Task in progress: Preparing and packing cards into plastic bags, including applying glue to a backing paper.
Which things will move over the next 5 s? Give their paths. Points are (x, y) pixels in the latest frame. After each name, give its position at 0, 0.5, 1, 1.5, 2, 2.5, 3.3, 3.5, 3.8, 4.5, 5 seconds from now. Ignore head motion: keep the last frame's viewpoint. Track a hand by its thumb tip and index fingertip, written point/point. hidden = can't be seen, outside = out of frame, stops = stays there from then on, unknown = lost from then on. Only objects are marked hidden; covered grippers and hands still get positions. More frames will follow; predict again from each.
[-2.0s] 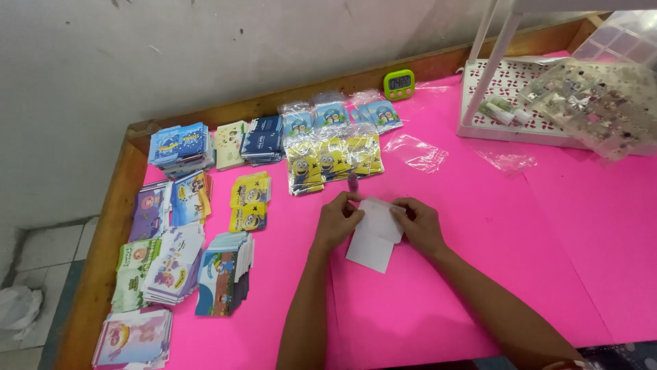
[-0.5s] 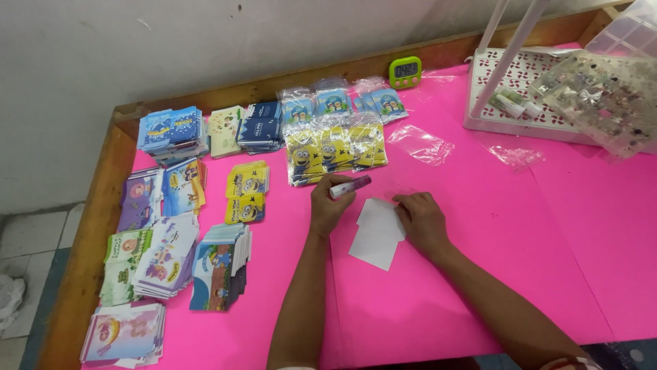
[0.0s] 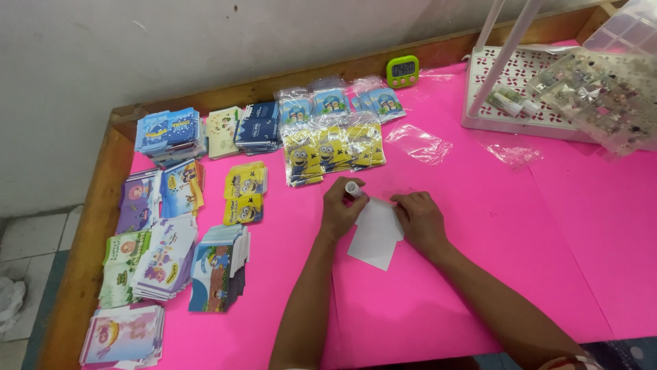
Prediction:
yellow Minion card envelope with white inside: (376, 233) (375, 235) (376, 235) (375, 235) (375, 234) (381, 244) (377, 247) stops
purple and white glue stick: (354, 191) (364, 189) (362, 196) (357, 204) (355, 207) (366, 203) (373, 197) (378, 200) (392, 199) (380, 202) (358, 203)
left hand: (365, 198)/(363, 185) (370, 199)/(366, 182) (363, 207)/(369, 198) (359, 214)/(367, 209) (359, 218)/(363, 214) (378, 211)/(377, 199) (380, 198)/(374, 175) (386, 205)/(381, 181) (398, 212)/(393, 185) (381, 213)/(388, 190) (358, 208)/(368, 190)
right hand: (399, 207)/(393, 199) (399, 208)/(393, 200) (399, 208)/(394, 201) (399, 208)/(394, 201) (400, 208)/(396, 199) (395, 210)/(387, 198) (390, 219)/(390, 190) (389, 219)/(391, 189) (388, 226)/(391, 190) stops

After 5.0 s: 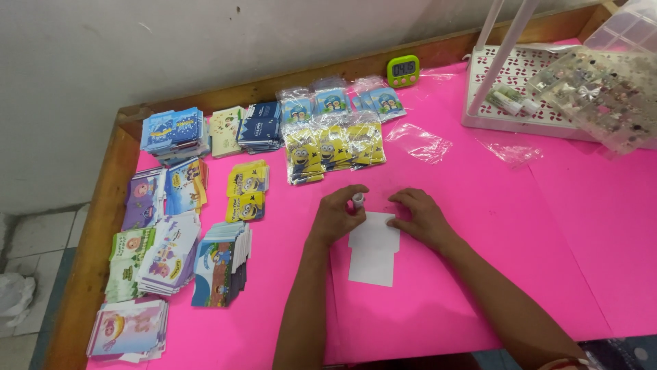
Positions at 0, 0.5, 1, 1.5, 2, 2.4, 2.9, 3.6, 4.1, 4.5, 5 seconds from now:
yellow Minion card envelope with white inside: (374, 249) (373, 247) (373, 248) (374, 252) (382, 257) (363, 255) stops
purple and white glue stick: (358, 202) (342, 204) (339, 192) (332, 174) (333, 177) stops
left hand: (358, 207)/(368, 190) (347, 208)/(342, 200) (342, 202)/(337, 182) (341, 187)/(321, 164) (340, 192)/(320, 163) (338, 197)/(325, 188) (348, 227)/(347, 222) (352, 230)/(348, 217) (351, 231)/(353, 222) (350, 230)/(355, 223) (352, 229)/(358, 220)
right hand: (391, 224)/(389, 199) (389, 223)/(385, 210) (389, 225)/(385, 212) (389, 225)/(385, 221) (377, 228)/(371, 226) (376, 228)/(372, 225) (374, 234)/(370, 223) stops

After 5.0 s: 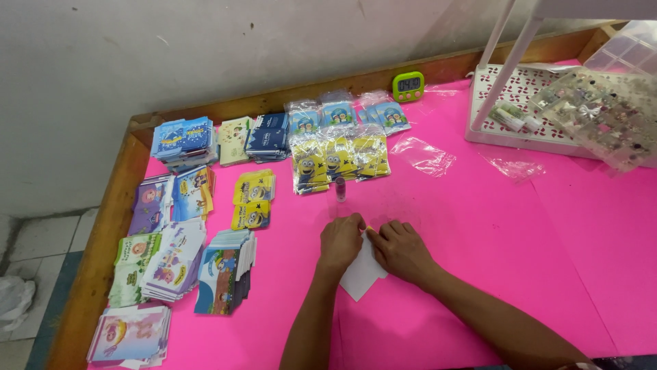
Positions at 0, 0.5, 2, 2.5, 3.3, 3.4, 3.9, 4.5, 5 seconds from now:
yellow Minion card envelope with white inside: (363, 264) (362, 266) (359, 267) (358, 265) (365, 251) stops
left hand: (354, 239)/(360, 230) (358, 235)/(367, 224) (355, 239)/(355, 195) (350, 244)/(356, 215) (341, 242)/(343, 225) (342, 244)/(343, 228) (346, 248)/(346, 234) stops
right hand: (378, 242)/(370, 232) (377, 243)/(371, 234) (368, 250)/(367, 233) (359, 282)/(369, 231) (368, 248)/(390, 221) (367, 249)/(390, 221) (366, 251)/(368, 228) (369, 245)/(373, 225) (369, 244)/(373, 225)

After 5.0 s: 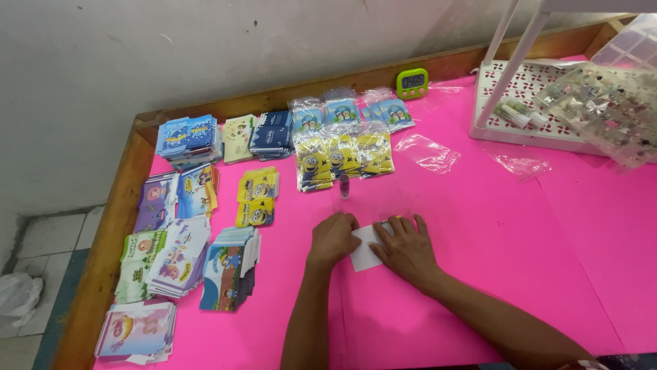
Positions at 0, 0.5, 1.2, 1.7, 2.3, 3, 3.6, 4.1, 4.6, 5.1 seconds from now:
yellow Minion card envelope with white inside: (368, 247) (371, 245) (395, 241) (394, 241) (395, 242) (391, 242) (391, 242) (388, 227) (375, 211) (382, 213)
left hand: (352, 240)/(353, 230) (363, 224)/(358, 217) (382, 239)/(389, 223) (375, 221)/(380, 218) (392, 256)/(388, 234) (387, 262)/(389, 217) (387, 264)/(385, 209) (382, 237)/(371, 205) (372, 228)/(368, 237) (375, 229)/(368, 237)
right hand: (372, 241)/(377, 223) (388, 235)/(377, 219) (404, 222)/(394, 204) (396, 228)/(393, 219) (392, 230)/(391, 220) (390, 228)/(387, 214) (389, 230)/(389, 216) (402, 213)/(405, 213) (393, 222)/(393, 225) (406, 204)/(430, 181)

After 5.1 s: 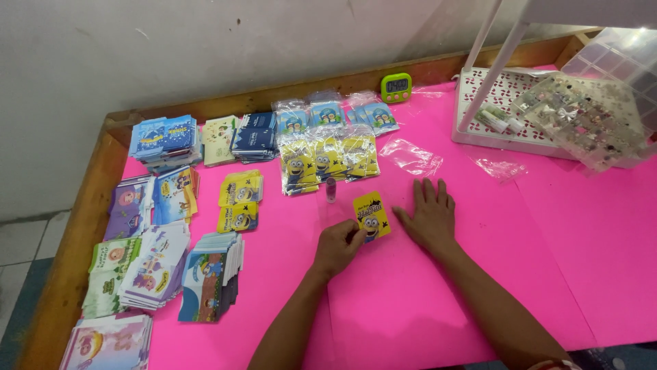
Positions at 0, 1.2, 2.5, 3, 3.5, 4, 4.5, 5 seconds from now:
yellow Minion card envelope with white inside: (372, 216) (370, 222) (366, 224) (355, 213) (355, 205) (357, 206) (359, 210) (357, 214)
small clear plastic bag: (411, 158) (393, 196) (375, 248) (383, 246) (386, 255) stops
left hand: (365, 232)/(358, 241) (361, 236)/(370, 230) (365, 235)/(364, 234) (352, 226)/(360, 225) (356, 230)/(361, 220) (360, 236)/(364, 219) (362, 238)/(362, 228) (359, 235)/(359, 237)
right hand: (395, 208)/(417, 184) (412, 207)/(408, 204) (389, 226)/(385, 209) (380, 232)/(380, 223) (374, 244)/(376, 233) (375, 244)/(376, 234) (376, 237)/(377, 233) (382, 225)/(377, 219)

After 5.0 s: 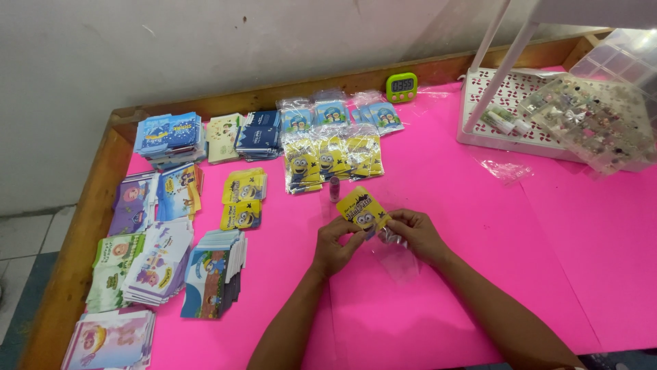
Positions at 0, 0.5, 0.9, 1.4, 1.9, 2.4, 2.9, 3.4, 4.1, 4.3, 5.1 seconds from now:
yellow Minion card envelope with white inside: (362, 212) (362, 216) (362, 218) (368, 222) (380, 238) (383, 238) (381, 234) (383, 238) stops
small clear plastic bag: (393, 252) (395, 254) (393, 254) (395, 256) (393, 251) (389, 250) (387, 244) stops
left hand: (364, 233)/(364, 235) (354, 220)/(344, 199) (354, 224)/(344, 201) (363, 227)/(353, 203) (362, 225)/(365, 221) (372, 239)/(369, 220) (365, 230)/(361, 218) (363, 228)/(361, 227) (364, 232)/(362, 225) (365, 232)/(363, 224) (367, 232)/(368, 225)
right hand: (387, 224)/(382, 217) (385, 227)/(382, 222) (389, 224)/(384, 212) (382, 242)/(378, 211) (382, 241)/(382, 202) (381, 239)/(380, 209) (383, 248)/(383, 203) (384, 249)/(381, 207) (382, 248)/(377, 221) stops

